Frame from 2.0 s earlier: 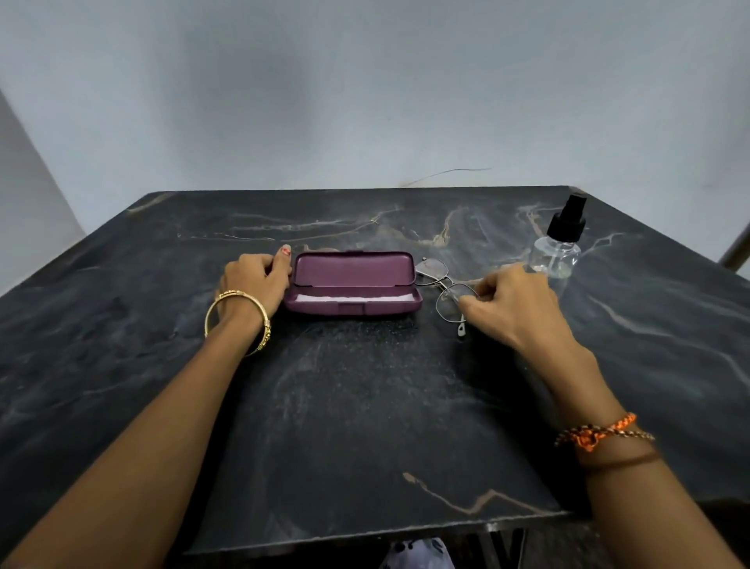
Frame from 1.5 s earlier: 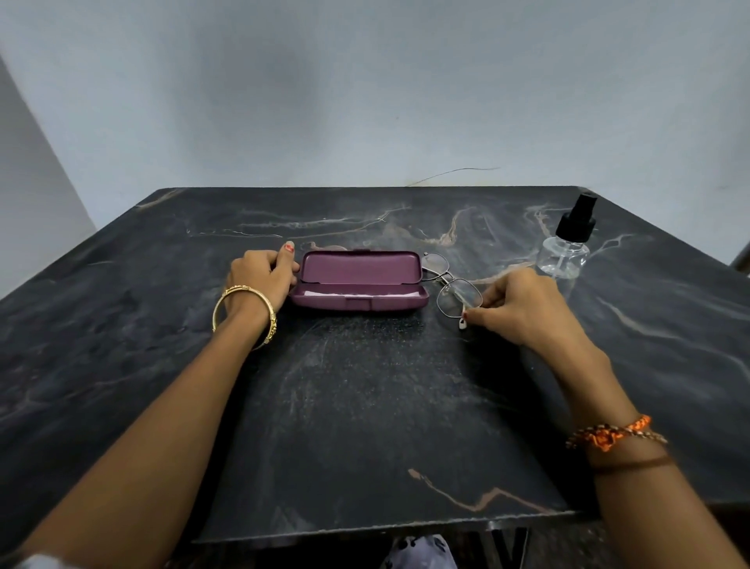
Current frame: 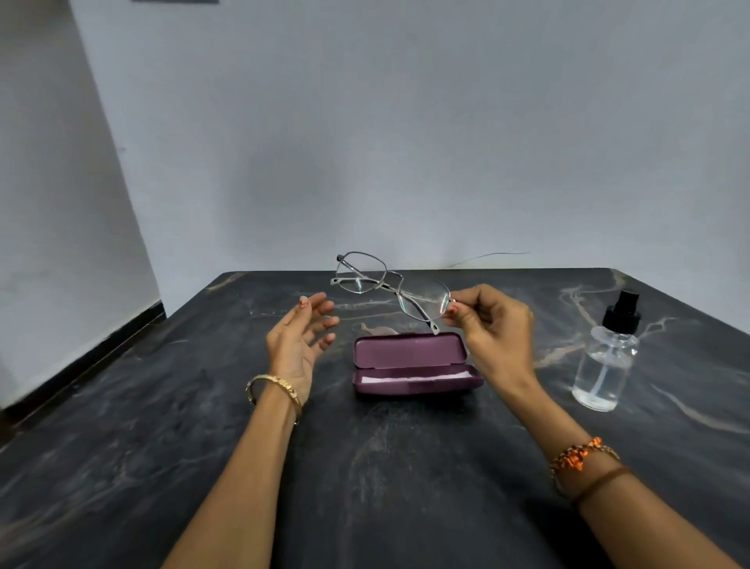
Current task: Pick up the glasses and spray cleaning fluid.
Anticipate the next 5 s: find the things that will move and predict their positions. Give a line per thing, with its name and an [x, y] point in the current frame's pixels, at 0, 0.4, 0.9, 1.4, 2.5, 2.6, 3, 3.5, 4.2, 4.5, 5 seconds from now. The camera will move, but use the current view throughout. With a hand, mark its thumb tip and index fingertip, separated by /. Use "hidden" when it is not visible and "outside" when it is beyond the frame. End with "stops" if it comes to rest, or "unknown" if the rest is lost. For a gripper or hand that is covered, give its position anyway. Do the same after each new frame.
metal-framed glasses: [390, 289] [397, 312] [417, 301] [425, 289] [496, 301] [499, 297] [535, 268] [544, 273] [516, 274] [509, 270] [536, 293]
clear spray bottle with black nozzle: [608, 355] [608, 355] [608, 355] [608, 355] [608, 355] [608, 355] [608, 355] [608, 355] [620, 348] [614, 346] [581, 341]
left hand: [310, 300]/[323, 297] [334, 293]/[345, 279] [354, 293]/[367, 290] [353, 280]/[360, 276] [439, 329]/[445, 319] [446, 321]/[443, 311] [475, 298]/[480, 295] [483, 276]/[495, 275] [464, 287]/[474, 284] [458, 284]/[467, 280] [483, 296]/[495, 295]
right hand: [449, 304]/[443, 302] [456, 312]/[451, 309] [473, 297]/[470, 295] [487, 283]/[489, 278] [570, 266]/[558, 258] [574, 260]/[565, 255] [603, 226]/[593, 212] [623, 255]/[612, 248] [580, 310]/[617, 276] [577, 323]/[621, 276] [540, 322]/[568, 272]

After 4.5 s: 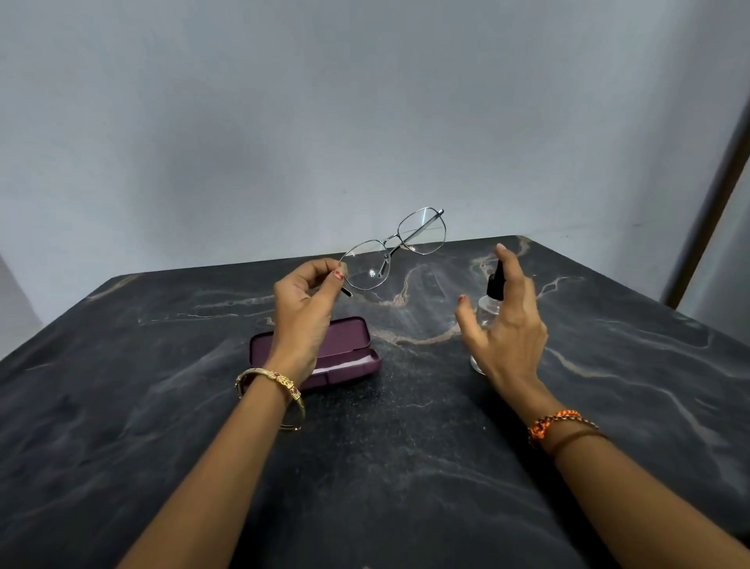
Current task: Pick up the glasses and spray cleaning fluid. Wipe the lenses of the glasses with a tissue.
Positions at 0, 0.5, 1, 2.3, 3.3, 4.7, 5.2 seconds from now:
metal-framed glasses: [393, 248] [418, 269] [414, 272] [404, 268] [407, 274] [260, 280] [261, 282]
clear spray bottle with black nozzle: [489, 314] [453, 315] [457, 314] [493, 301] [492, 304] [492, 310] [492, 310]
white tissue: [335, 367] [335, 367] [335, 367] [335, 367] [335, 367] [335, 367] [308, 376]
left hand: [343, 268]/[347, 263] [369, 277]/[376, 276] [366, 277]/[372, 277] [355, 275]/[360, 273] [350, 278]/[356, 272] [204, 296]/[200, 281] [202, 297]/[199, 288]
right hand: [462, 295]/[498, 244] [426, 298]/[442, 245] [431, 296]/[444, 244] [468, 277]/[498, 232] [466, 292]/[503, 253] [353, 353]/[358, 353] [354, 357]/[360, 361]

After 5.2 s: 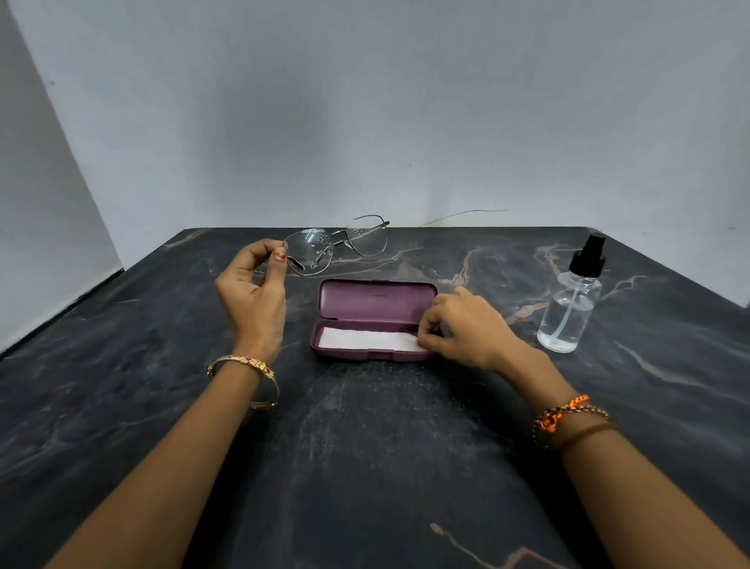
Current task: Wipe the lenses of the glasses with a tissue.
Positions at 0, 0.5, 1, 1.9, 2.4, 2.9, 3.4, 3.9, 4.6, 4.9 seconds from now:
metal-framed glasses: [337, 243] [339, 235] [356, 241] [393, 250] [407, 262] [393, 246] [416, 255] [423, 265] [430, 264] [432, 268]
white tissue: [373, 340] [393, 314] [422, 269] [444, 252] [443, 282] [446, 263] [446, 255] [455, 252] [467, 250] [458, 261]
left hand: [282, 251]/[283, 241] [280, 249]/[282, 241] [296, 249]/[299, 243] [333, 262]/[336, 250] [346, 266]/[352, 253] [326, 254]/[329, 240] [353, 267]/[359, 257] [359, 274]/[365, 261] [361, 268]/[367, 256] [370, 273]/[377, 258]
right hand: [417, 328]/[420, 333] [426, 288]/[428, 305] [451, 255]/[443, 260] [489, 247]/[463, 240] [457, 244]/[458, 246] [461, 267]/[458, 238] [460, 245]/[452, 245] [463, 239]/[456, 240] [480, 227]/[463, 231] [457, 252]/[457, 242]

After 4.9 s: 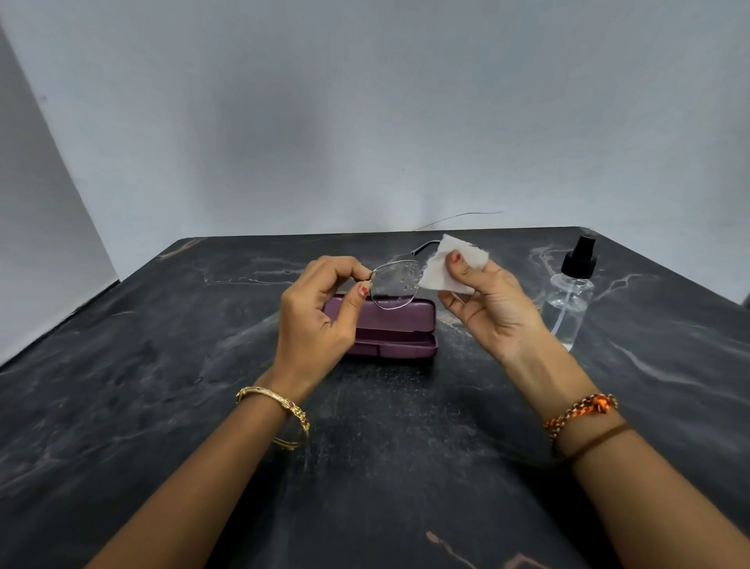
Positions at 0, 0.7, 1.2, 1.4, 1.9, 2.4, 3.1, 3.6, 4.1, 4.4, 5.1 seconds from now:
metal-framed glasses: [423, 273] [431, 279] [416, 267] [425, 270] [410, 270] [427, 271] [418, 265] [408, 270] [427, 275] [410, 271] [417, 275]
white tissue: [452, 265] [463, 260] [468, 257] [470, 252] [447, 276] [469, 258] [467, 256] [441, 281] [454, 261] [437, 282] [448, 272]
left hand: [362, 281]/[368, 266] [368, 289]/[373, 281] [347, 269]/[351, 256] [359, 278]/[363, 266] [342, 271]/[346, 259] [364, 287]/[371, 274] [349, 272]/[354, 260] [340, 266]/[346, 255] [365, 282]/[372, 269] [342, 267]/[348, 253] [353, 281]/[358, 265]
right hand: [448, 257]/[448, 247] [460, 246]/[460, 248] [467, 236]/[456, 240] [476, 232]/[463, 234] [445, 269]/[436, 259] [467, 241]/[463, 244] [469, 237]/[460, 242] [435, 273]/[428, 262] [451, 244]/[448, 248] [431, 270]/[428, 274] [438, 258]/[440, 247]

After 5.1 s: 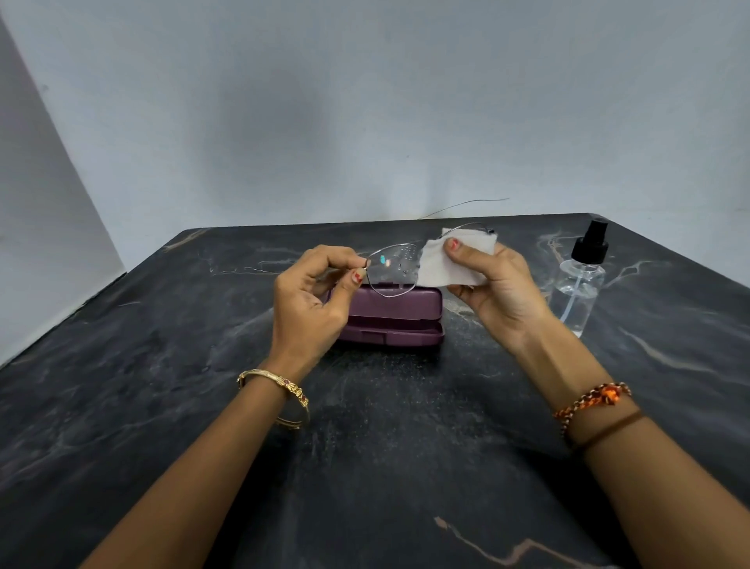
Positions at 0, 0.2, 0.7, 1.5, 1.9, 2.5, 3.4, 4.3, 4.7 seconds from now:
metal-framed glasses: [423, 262] [421, 258] [429, 262] [420, 261] [435, 259] [405, 252] [358, 236] [385, 245] [377, 243]
white tissue: [455, 258] [458, 260] [460, 256] [450, 270] [478, 239] [455, 261] [439, 253] [390, 276] [389, 270]
left hand: [358, 268]/[363, 252] [350, 258]/[353, 243] [367, 274]/[372, 256] [352, 262]/[358, 247] [370, 273]/[380, 265] [330, 250]/[336, 237] [286, 227]/[274, 204] [316, 241]/[314, 224] [310, 238]/[309, 223]
right hand: [444, 244]/[446, 233] [450, 240]/[448, 240] [457, 244]/[452, 231] [444, 259]/[437, 249] [480, 217]/[472, 224] [450, 241]/[441, 249] [461, 233]/[429, 230] [422, 267]/[381, 254] [414, 262]/[392, 246]

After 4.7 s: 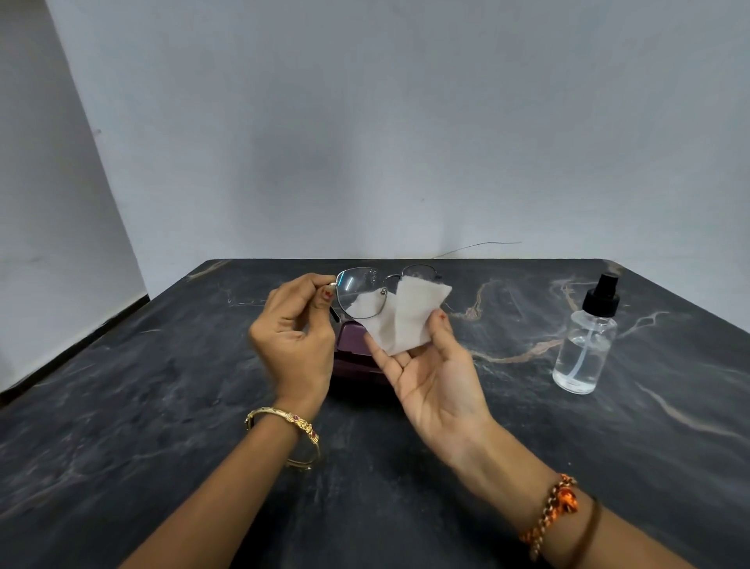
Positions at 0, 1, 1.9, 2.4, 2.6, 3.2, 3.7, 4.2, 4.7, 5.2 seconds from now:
metal-framed glasses: [390, 289] [456, 284] [459, 283] stops
white tissue: [401, 314] [420, 300] [429, 303] [423, 311] [428, 313] [429, 317] [431, 310] [446, 309] [428, 319] [440, 310]
left hand: [327, 281]/[326, 268] [381, 312]/[387, 301] [382, 305]/[386, 296] [377, 320]/[388, 314] [382, 316]/[391, 310] [378, 317]/[390, 307] [380, 323]/[395, 316] [389, 317]/[399, 306] [381, 316]/[393, 305] [390, 325]/[403, 320]
right hand: [425, 308]/[404, 291] [444, 288]/[421, 280] [445, 283]/[425, 275] [436, 293]/[422, 272] [438, 290]/[425, 272] [430, 301]/[430, 273] [449, 290]/[439, 274] [465, 279]/[441, 270] [423, 307]/[424, 270] [450, 285]/[441, 278]

